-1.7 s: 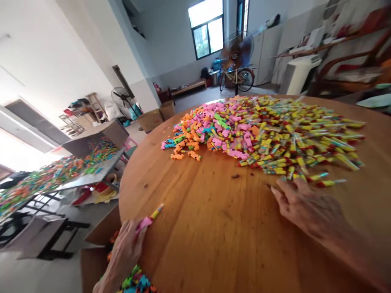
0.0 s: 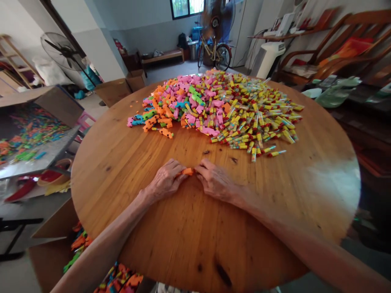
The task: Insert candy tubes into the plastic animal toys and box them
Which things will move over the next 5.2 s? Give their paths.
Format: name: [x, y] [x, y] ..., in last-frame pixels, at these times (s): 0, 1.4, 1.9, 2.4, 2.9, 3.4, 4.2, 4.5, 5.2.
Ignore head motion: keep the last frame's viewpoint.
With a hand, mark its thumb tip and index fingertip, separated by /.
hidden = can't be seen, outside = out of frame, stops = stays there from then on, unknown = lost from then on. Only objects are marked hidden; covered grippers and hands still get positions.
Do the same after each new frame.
orange animal toy: [188, 172] [136, 196] hidden hidden hidden hidden hidden hidden hidden
orange animal toy: [166, 133] [166, 133] [176, 149] [182, 161] [185, 171] [185, 169] [189, 174] [186, 170] [186, 165]
yellow candy tube: [278, 153] [278, 153] [278, 153] [278, 153] [223, 175] [201, 169] stops
left hand: [188, 174]/[188, 173] [139, 200]/[142, 200] unknown

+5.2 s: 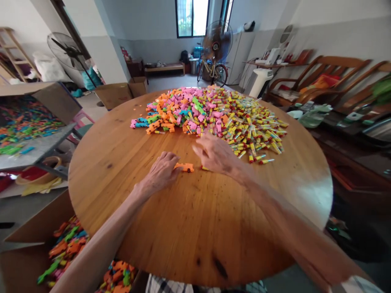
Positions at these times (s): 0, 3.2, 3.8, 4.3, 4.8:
orange animal toy: [185, 168] [66, 241] hidden hidden hidden
yellow candy tube: [204, 168] [64, 221] hidden hidden hidden
orange animal toy: hidden hidden hidden [161, 133] [176, 175]
yellow candy tube: hidden [245, 156] [214, 156] [212, 156] [191, 174]
left hand: [181, 167]/[181, 161] [74, 225]/[68, 214] [151, 130]/[148, 127] [159, 139]/[156, 139] [173, 187]/[165, 178]
right hand: [194, 148]/[195, 152] [248, 163]/[245, 158] [216, 163]/[208, 161] [218, 164]/[214, 162] [228, 176]/[230, 176]

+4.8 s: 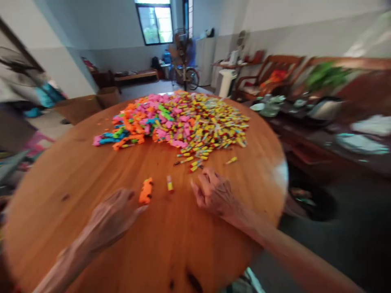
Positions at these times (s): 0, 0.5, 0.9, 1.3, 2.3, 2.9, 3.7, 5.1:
orange animal toy: [146, 191] [146, 192] [149, 198] [153, 205] [157, 203] [158, 202] [153, 207] hidden
yellow candy tube: [232, 160] [222, 165] [202, 183] [173, 201] [162, 201] [164, 200] [158, 205] hidden
yellow candy tube: [170, 184] [170, 184] [170, 184] [170, 184] [170, 184] [170, 184] [170, 184] [161, 191]
left hand: [142, 206]/[135, 197] [133, 197]/[148, 184] [145, 203]/[153, 194] [149, 207]/[154, 206] [156, 206]/[158, 205] [156, 204]/[157, 206] [150, 209]/[148, 212] [122, 129]/[121, 133]
right hand: [196, 182]/[200, 181] [225, 171]/[224, 174] [210, 191]/[205, 190] [183, 208]/[172, 203] [172, 204]/[166, 205] [175, 207]/[168, 205] [169, 204]/[166, 208] [167, 188]/[159, 186]

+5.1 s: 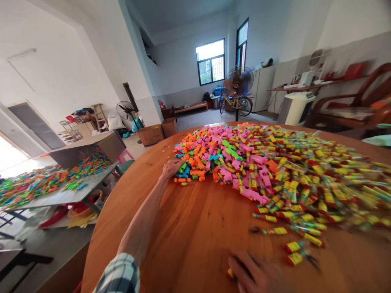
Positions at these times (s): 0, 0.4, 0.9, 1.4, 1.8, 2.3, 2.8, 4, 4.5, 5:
yellow candy tube: [232, 273] [231, 268] [237, 274] [244, 281] [250, 287] [252, 290] [254, 276] [235, 264] outside outside
orange animal toy: [181, 180] [190, 207] [206, 221] [206, 256] [208, 269] [227, 276] [226, 276] outside outside outside
pink animal toy: hidden [167, 200] [176, 206] [187, 213] stops
left hand: [183, 160]/[180, 163] [195, 184]/[184, 182] [204, 219]/[202, 215] [209, 261]/[202, 258] outside/[221, 285] outside/[232, 290] outside/[236, 284] outside/[217, 291] outside outside
right hand: [242, 273]/[227, 260] [242, 283]/[231, 266] [248, 280]/[239, 259] [253, 278]/[244, 264] outside/[248, 292] outside/[249, 292] outside/[256, 283] [240, 292]/[217, 273] outside outside

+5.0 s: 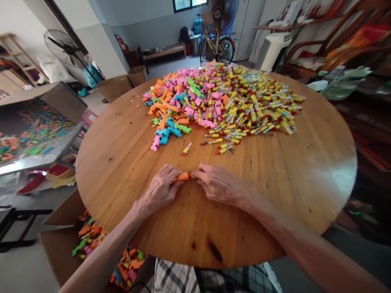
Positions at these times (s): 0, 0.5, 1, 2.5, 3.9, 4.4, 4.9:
yellow candy tube: [187, 148] [187, 148] [187, 148] [187, 148] [182, 156] [193, 168] [187, 167]
pink animal toy: [156, 142] [156, 142] [156, 142] [156, 142] [156, 142] [151, 149] [172, 172]
left hand: [184, 179]/[185, 178] [183, 178]/[185, 180] [183, 178]/[186, 178] [185, 176]/[183, 178] [106, 182]/[107, 174] [151, 154]/[149, 156] [173, 175]/[173, 168]
right hand: [201, 182]/[195, 179] [205, 182]/[196, 179] [207, 185]/[196, 178] [201, 187]/[194, 182] [189, 159]/[183, 158] [198, 172]/[194, 171] [195, 172]/[189, 170]

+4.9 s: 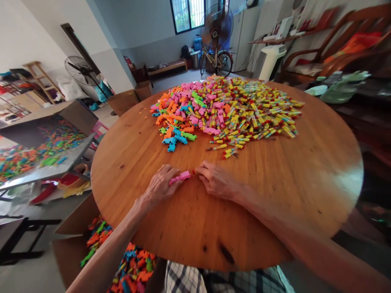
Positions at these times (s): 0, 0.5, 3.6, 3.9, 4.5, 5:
pink animal toy: [181, 177] [188, 173] hidden hidden hidden hidden
blue animal toy: [172, 146] [172, 146] [194, 178] [196, 179] stops
yellow candy tube: [231, 154] [231, 154] [215, 171] [209, 176] stops
left hand: [182, 179]/[182, 174] [187, 175]/[187, 178] [200, 180]/[199, 177] [203, 180]/[201, 179] stops
right hand: [203, 176]/[197, 175] [203, 177]/[198, 175] [221, 176]/[214, 174] [218, 183]/[209, 180] stops

